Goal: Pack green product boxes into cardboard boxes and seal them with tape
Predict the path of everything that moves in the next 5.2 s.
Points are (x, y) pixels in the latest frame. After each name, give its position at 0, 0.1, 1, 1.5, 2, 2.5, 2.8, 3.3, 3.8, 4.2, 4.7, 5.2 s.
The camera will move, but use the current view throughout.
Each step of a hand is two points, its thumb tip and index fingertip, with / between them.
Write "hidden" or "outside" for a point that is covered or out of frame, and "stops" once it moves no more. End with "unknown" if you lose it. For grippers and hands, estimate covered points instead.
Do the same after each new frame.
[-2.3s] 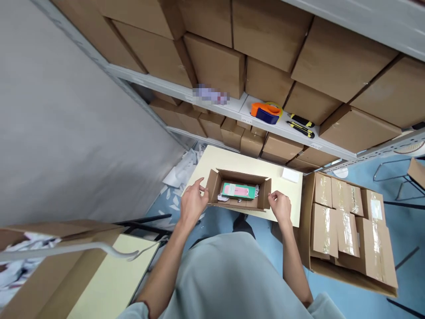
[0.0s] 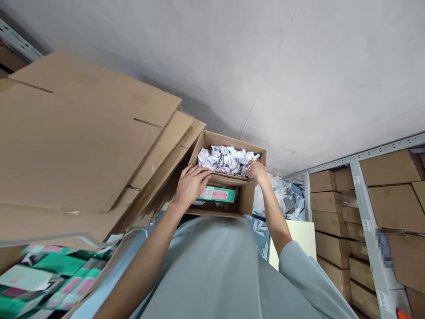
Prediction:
small cardboard shipping box: (224, 197) (224, 196) (216, 199) (221, 197) (220, 197) (220, 199) (217, 198) (216, 201) (217, 197) (215, 207) (251, 274) outside
crumpled white paper wad: (250, 168) (251, 167) (233, 193) (230, 196) (230, 196) (230, 196) (230, 196) (230, 196) (231, 196) (231, 204) (263, 274) outside
crumpled white paper wad: hidden hidden hidden hidden hidden (243, 166) (225, 187) (203, 204) (200, 206) (198, 221) (236, 292) outside
left hand: (210, 176)/(215, 173) (210, 175)/(216, 173) (210, 175)/(215, 173) (210, 175)/(215, 173) (209, 175)/(215, 173) (210, 175)/(215, 173) (210, 176)/(215, 173) (204, 178)/(210, 171) (181, 202)/(174, 189) (179, 209)/(180, 194) (222, 250)/(227, 231) (286, 295)/(287, 279)
right hand: (247, 174)/(248, 166) (248, 176)/(248, 168) (235, 198)/(234, 192) (240, 175)/(240, 170) (238, 158)/(233, 151) (240, 164)/(240, 153) (230, 193)/(227, 180) (231, 200)/(229, 189) (252, 204)/(255, 206) (254, 219)/(252, 221) outside outside

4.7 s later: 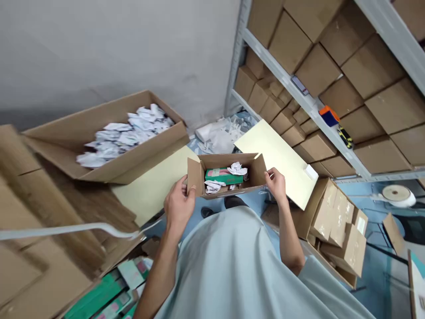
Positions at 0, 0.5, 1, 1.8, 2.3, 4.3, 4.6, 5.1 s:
small cardboard shipping box: (226, 175) (279, 168) (292, 155) (293, 153) (291, 154) (288, 155) stops
crumpled white paper wad: (237, 168) (283, 168) (296, 157) (294, 156) (294, 156) hidden hidden hidden
crumpled white paper wad: (213, 186) (282, 167) (304, 149) (307, 138) (307, 138) hidden hidden hidden
left hand: (192, 186)/(187, 176) (258, 162)/(255, 157) (278, 149)/(275, 145) (287, 149)/(287, 148) (285, 157)/(283, 151) (282, 145)/(279, 142) (282, 146)/(279, 143) (279, 143)/(274, 141)
right hand: (266, 172)/(267, 176) (305, 180)/(304, 185) (312, 166)/(309, 170) (303, 158)/(303, 157) (308, 156)/(310, 157) (301, 164)/(302, 162) (300, 165)/(302, 162) (298, 166)/(298, 161)

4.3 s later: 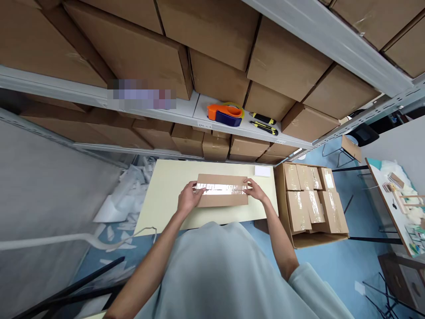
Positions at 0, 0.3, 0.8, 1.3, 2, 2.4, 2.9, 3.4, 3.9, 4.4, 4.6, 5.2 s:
orange and blue tape dispenser: (225, 114) (225, 114) (225, 114) (225, 114) (219, 112) (219, 115) (220, 178) (222, 192) (222, 203) (224, 205) (221, 207) (216, 215)
left hand: (204, 187)/(199, 183) (205, 188)/(201, 183) (197, 191)/(193, 186) (209, 159)/(208, 148) (213, 131)/(216, 121) (213, 145)/(215, 135) (217, 191)/(218, 188) (205, 200)/(209, 193) (205, 196)/(209, 194) (208, 197)/(210, 199) (205, 200)/(208, 202) (198, 205)/(200, 209)
right hand: (244, 190)/(244, 184) (244, 191)/(244, 183) (242, 194)/(239, 188) (235, 168)/(233, 161) (225, 122)/(226, 111) (225, 127)/(227, 116) (217, 188)/(222, 182) (213, 201)/(219, 195) (217, 217)/(220, 203) (220, 219)/(224, 207) (220, 221)/(222, 209) (212, 227)/(225, 222)

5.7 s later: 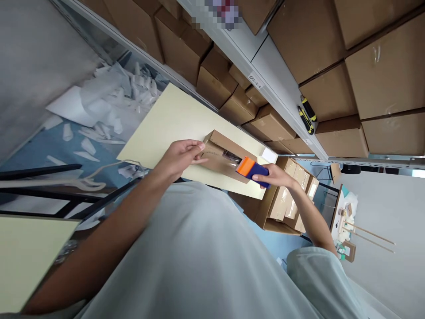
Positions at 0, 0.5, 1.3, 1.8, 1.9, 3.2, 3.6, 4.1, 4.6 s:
small cardboard shipping box: (226, 157) (226, 157) (223, 158) (225, 159) (225, 158) (229, 160) (230, 160) (230, 160) (234, 161)
orange and blue tape dispenser: (252, 170) (246, 157) (236, 159) (234, 160) (234, 160) (263, 175) (273, 181) (259, 178) (259, 182)
left hand: (209, 146)/(203, 149) (206, 142)/(199, 145) (200, 146)/(196, 145) (206, 148)/(202, 145) (204, 149)/(198, 143) (222, 172)/(215, 143) (223, 171)/(213, 143) (222, 172)/(213, 143) (231, 177)/(223, 147)
right hand: (251, 180)/(257, 181) (242, 161)/(252, 169) (227, 164)/(241, 168) (225, 166)/(240, 169) (225, 166)/(240, 169) (256, 180)/(264, 184) (270, 185)/(275, 189) (256, 180)/(260, 182) (255, 182)/(258, 186)

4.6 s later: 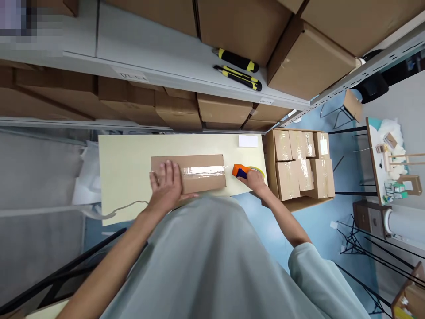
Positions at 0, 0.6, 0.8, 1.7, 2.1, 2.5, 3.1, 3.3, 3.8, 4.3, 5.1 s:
small cardboard shipping box: (189, 174) (178, 177) (178, 177) (178, 177) (178, 177) (187, 174) (190, 175) (189, 175) (189, 176) (192, 175) (191, 164)
orange and blue tape dispenser: (246, 174) (218, 108) (190, 70) (171, 51) stops
left hand: (202, 188)/(176, 164) (229, 162)/(214, 117) (210, 123)/(187, 77) (189, 143)/(173, 120) (144, 183)/(126, 173) (172, 175)/(147, 168) (166, 171)/(152, 165) (172, 171)/(147, 162) (180, 172)/(151, 160) (146, 166)/(155, 165) (147, 178)/(159, 182)
right hand: (239, 177)/(246, 177) (211, 120)/(217, 109) (184, 80)/(183, 68) (163, 60)/(162, 25) (228, 168)/(233, 160) (211, 169)/(226, 159) (216, 163)/(225, 156) (210, 165)/(228, 155) (213, 164)/(230, 156) (225, 162)/(228, 160) (221, 174)/(221, 175)

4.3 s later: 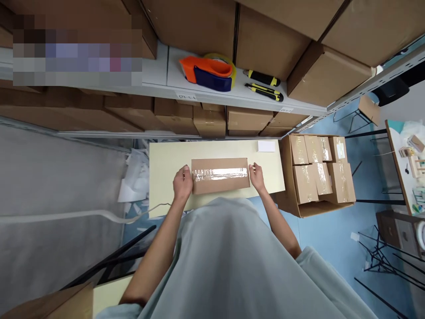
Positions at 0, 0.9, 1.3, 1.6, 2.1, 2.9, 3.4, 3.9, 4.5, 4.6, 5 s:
small cardboard shipping box: (220, 175) (219, 166) stops
white paper label: (266, 145) (266, 145) (266, 145) (266, 145) (266, 145) (265, 146) (265, 143) (253, 141) stops
left hand: (187, 166)/(191, 166) (188, 176)/(194, 180) (201, 179)/(198, 175) (205, 172)/(190, 164) (262, 157)/(258, 146) (258, 150)/(258, 151) (258, 148)/(258, 149) (257, 142)/(253, 140) (250, 148)/(248, 151) (250, 147)/(247, 152) (246, 144)/(243, 148)
right hand: (249, 163)/(250, 163) (245, 174)/(244, 176) (242, 174)/(239, 172) (252, 169)/(253, 164) (269, 153)/(269, 148) (271, 151)/(268, 152) (274, 146)/(274, 143) (256, 148)/(253, 146) (257, 152)/(255, 149) stops

